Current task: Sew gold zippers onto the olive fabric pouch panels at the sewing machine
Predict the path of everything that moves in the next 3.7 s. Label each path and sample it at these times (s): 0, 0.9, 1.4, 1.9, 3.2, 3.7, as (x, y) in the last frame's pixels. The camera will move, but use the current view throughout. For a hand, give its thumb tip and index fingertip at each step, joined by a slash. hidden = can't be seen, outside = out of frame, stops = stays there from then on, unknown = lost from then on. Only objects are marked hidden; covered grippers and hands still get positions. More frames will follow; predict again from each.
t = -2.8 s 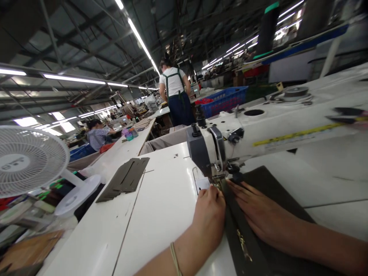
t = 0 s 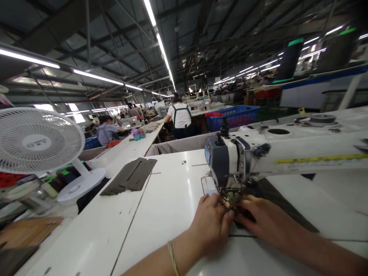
olive pouch panel with gold zipper and facing: (270, 199) (250, 215) (251, 215) (251, 214) (265, 192) (266, 192)
left hand: (230, 214)/(233, 216) (234, 226)/(239, 215) (233, 223)/(239, 214) (233, 228)/(239, 213) (226, 205)/(231, 205) (226, 204)/(229, 205)

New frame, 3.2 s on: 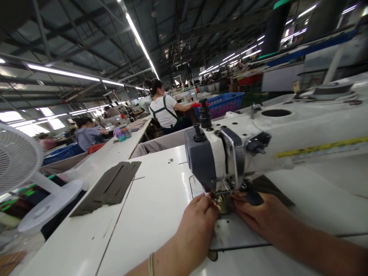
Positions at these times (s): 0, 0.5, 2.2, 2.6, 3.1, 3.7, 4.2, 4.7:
olive pouch panel with gold zipper and facing: (260, 190) (260, 190) (284, 215) (292, 232) (274, 221) (285, 215) (286, 253) (296, 253)
left hand: (218, 212)/(223, 211) (217, 210)/(221, 211) (218, 215)/(231, 221) outside outside/(346, 275) (214, 209)/(219, 212) (218, 216)/(221, 214) (219, 214)/(223, 215)
right hand: (238, 204)/(234, 212) (235, 202)/(233, 209) (253, 248)/(255, 264) unknown

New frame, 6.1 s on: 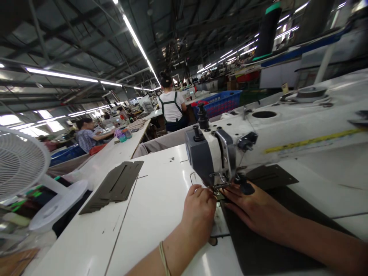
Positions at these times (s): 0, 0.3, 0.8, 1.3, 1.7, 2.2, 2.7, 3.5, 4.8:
olive pouch panel with gold zipper and facing: (270, 226) (257, 226) (256, 267) (262, 269) (264, 266) (251, 244) (289, 231) (269, 240) (276, 260)
left hand: (216, 200)/(216, 202) (212, 216)/(218, 214) (224, 237)/(230, 233) (226, 229)/(236, 222) (241, 228)/(238, 221) (231, 216)/(233, 214) (229, 234)/(227, 240) (225, 235)/(226, 224) (219, 224)/(231, 211)
right hand: (229, 199)/(219, 193) (288, 220)/(261, 204) unknown

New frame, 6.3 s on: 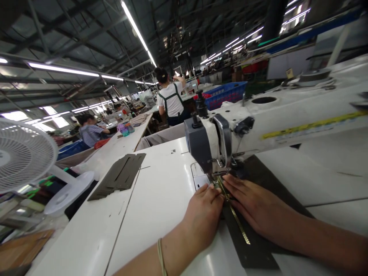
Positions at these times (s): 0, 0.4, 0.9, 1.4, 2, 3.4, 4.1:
olive pouch panel with gold zipper and facing: (253, 222) (245, 211) (244, 203) (254, 192) (254, 182) (250, 175) (249, 174)
left hand: (222, 204)/(227, 200) (215, 196)/(222, 195) (217, 200)/(225, 199) (224, 216)/(230, 211) (218, 204)/(226, 201) (219, 197)/(221, 197) (218, 188)/(216, 192)
right hand: (234, 199)/(223, 185) (227, 186)/(219, 183) (223, 176)/(223, 180) (250, 225)/(228, 208) (240, 204)/(222, 196) (233, 188)/(217, 186) (227, 186)/(216, 187)

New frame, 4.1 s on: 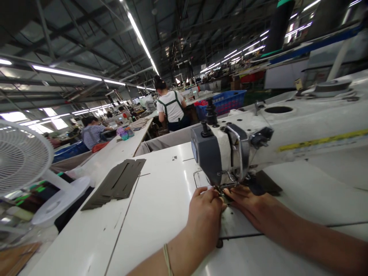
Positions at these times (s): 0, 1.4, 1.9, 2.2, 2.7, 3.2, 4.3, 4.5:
olive pouch panel with gold zipper and facing: (259, 186) (297, 220) (283, 213) (286, 207) (289, 239) (288, 239) (279, 229) (282, 231)
left hand: (224, 201)/(223, 204) (221, 198)/(227, 221) outside/(304, 244) outside/(301, 228) (225, 207)/(228, 208) (226, 206)/(229, 208) (224, 197)/(223, 201) (224, 199)/(225, 203)

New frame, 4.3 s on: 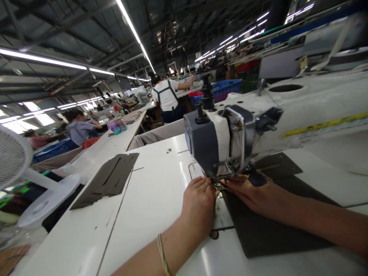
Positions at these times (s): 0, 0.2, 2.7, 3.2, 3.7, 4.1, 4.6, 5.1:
slotted olive facing strip: hidden hidden hidden hidden (174, 223) (174, 237) stops

